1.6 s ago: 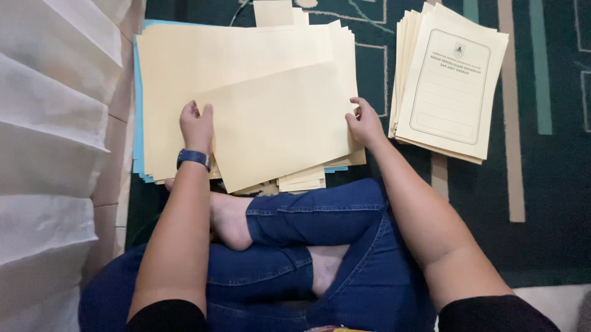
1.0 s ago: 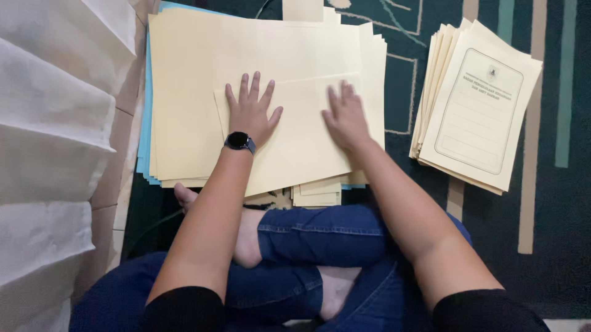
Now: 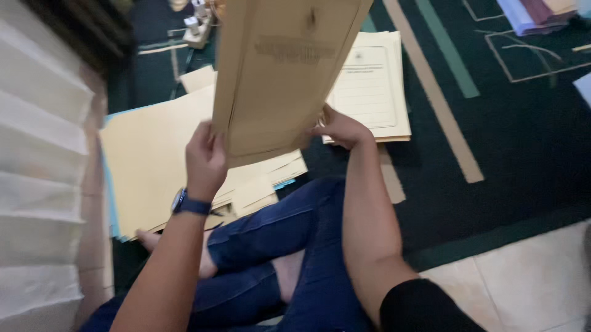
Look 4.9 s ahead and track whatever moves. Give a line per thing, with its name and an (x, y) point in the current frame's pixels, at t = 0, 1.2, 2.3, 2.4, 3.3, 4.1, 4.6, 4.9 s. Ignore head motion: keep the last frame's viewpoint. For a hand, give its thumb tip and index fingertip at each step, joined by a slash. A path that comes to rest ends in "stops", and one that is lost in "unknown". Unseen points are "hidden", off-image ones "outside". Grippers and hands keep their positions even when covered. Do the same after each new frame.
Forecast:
cream printed paper folder: (282, 65) (360, 84) stops
cream printed paper folder: (180, 148) (180, 148) (173, 144) (175, 143) (233, 165) (232, 164) (225, 163) (231, 166)
left hand: (221, 134)/(226, 121) (241, 202)/(221, 183) (199, 169)/(203, 166) (187, 169)/(195, 159) (151, 177)/(151, 180) (180, 170)/(171, 175) (201, 164)/(183, 147) (188, 155)/(181, 142)
right hand: (294, 129)/(304, 91) (264, 198)/(248, 177) (237, 148)/(245, 135) (250, 143)/(250, 113) (296, 127)/(297, 93) (276, 129)/(280, 115) (226, 168)/(219, 149) (202, 134)/(201, 117)

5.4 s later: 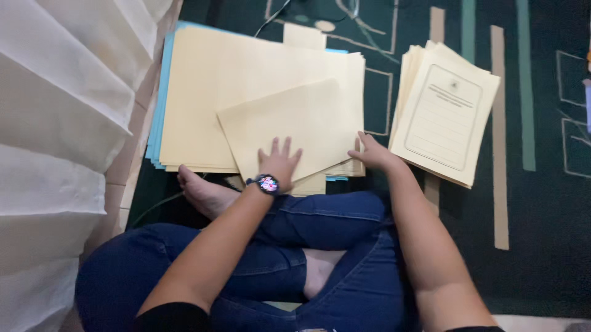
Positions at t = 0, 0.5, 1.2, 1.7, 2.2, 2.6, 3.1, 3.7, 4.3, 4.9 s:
cream printed paper folder: (291, 132) (377, 69) (440, 121) (446, 119) stops
cream printed paper folder: (254, 88) (254, 88) (254, 88) (254, 88) (264, 102) (264, 97) (270, 104) (305, 129) (288, 128) (284, 126)
left hand: (292, 186)/(301, 151) (323, 114)/(333, 105) (315, 149)/(318, 139) (287, 192)/(287, 172) (281, 143)/(280, 146) (273, 147)/(288, 136) (294, 154)/(311, 140) (242, 117)/(242, 116) (248, 97)/(218, 81) (275, 117)/(263, 92)
right hand: (345, 153)/(359, 133) (378, 128)/(382, 103) (466, 125)/(495, 116) (308, 187)/(307, 169) (297, 174)/(299, 136) (340, 127)/(338, 120) (318, 145)/(305, 144) (371, 120)/(380, 100) (340, 132)/(351, 113) (321, 120)/(342, 103)

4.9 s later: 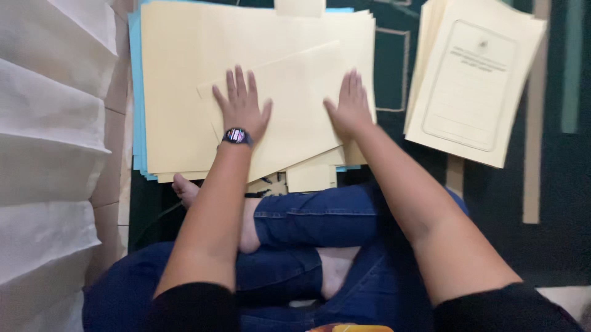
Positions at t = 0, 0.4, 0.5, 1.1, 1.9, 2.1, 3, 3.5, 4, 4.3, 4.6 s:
cream printed paper folder: (282, 111) (283, 110) (281, 110) (471, 48) (474, 73) stops
cream printed paper folder: (245, 55) (245, 55) (245, 55) (245, 55) (245, 55) (245, 55) (253, 73) (250, 73) (247, 80) stops
left hand: (269, 102)/(252, 74) (260, 170)/(267, 141) (253, 169)/(260, 142) (419, 76)/(392, 63) (289, 182)/(284, 151) (293, 187)/(288, 148) (270, 125)/(271, 126) (288, 148)/(263, 119) (274, 147)/(278, 139) stops
right hand: (323, 100)/(346, 76) (350, 116)/(356, 98) (354, 118)/(354, 102) (517, 96)/(527, 85) (361, 117)/(369, 93) (299, 175)/(296, 150) (309, 148)/(298, 116) (306, 142)/(301, 125) (300, 152)/(301, 139) (299, 146)/(300, 147) (298, 152)/(300, 153)

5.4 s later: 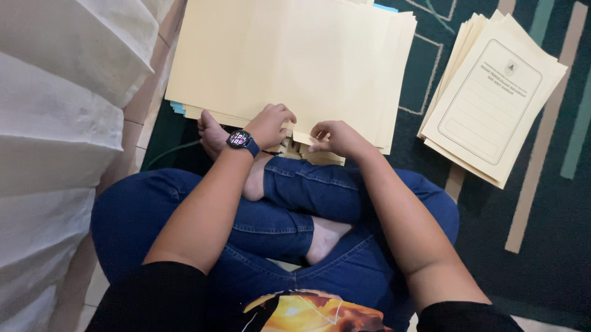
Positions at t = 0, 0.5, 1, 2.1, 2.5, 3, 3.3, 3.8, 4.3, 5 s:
cream printed paper folder: (291, 65) (288, 66) (289, 66) (282, 39) (277, 42) (309, 59) (320, 75) (308, 84) (299, 87) (318, 78)
left hand: (286, 129)/(293, 124) (295, 137)/(294, 134) (297, 133)/(295, 134) (299, 94)/(314, 83) (321, 106)/(331, 91) (316, 88)/(325, 88) (256, 48)/(256, 41) (240, 56)/(233, 50) (288, 66)/(284, 41) (243, 107)/(259, 100)
right hand: (311, 152)/(312, 138) (311, 156)/(314, 141) (307, 143)/(311, 140) (397, 89)/(431, 67) (373, 94)/(356, 94) (451, 97)/(446, 69) (412, 78)/(426, 58) (373, 87)/(390, 69) (324, 59)/(338, 37) (391, 109)/(394, 103)

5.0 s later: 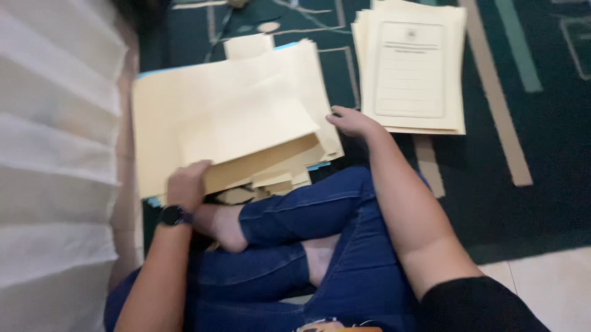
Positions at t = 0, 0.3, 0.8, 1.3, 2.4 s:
cream printed paper folder: (248, 124) (328, 37) (407, 60) stops
cream printed paper folder: (212, 90) (212, 90) (212, 90) (212, 90) (205, 112)
left hand: (201, 175)/(211, 163) (222, 126)/(230, 113) (361, 97)/(336, 92) (306, 146)/(297, 122) (245, 147)/(251, 137)
right hand: (326, 117)/(332, 110) (315, 107)/(316, 81) (444, 97)/(447, 80) (393, 75)/(422, 49) (298, 131)/(308, 92)

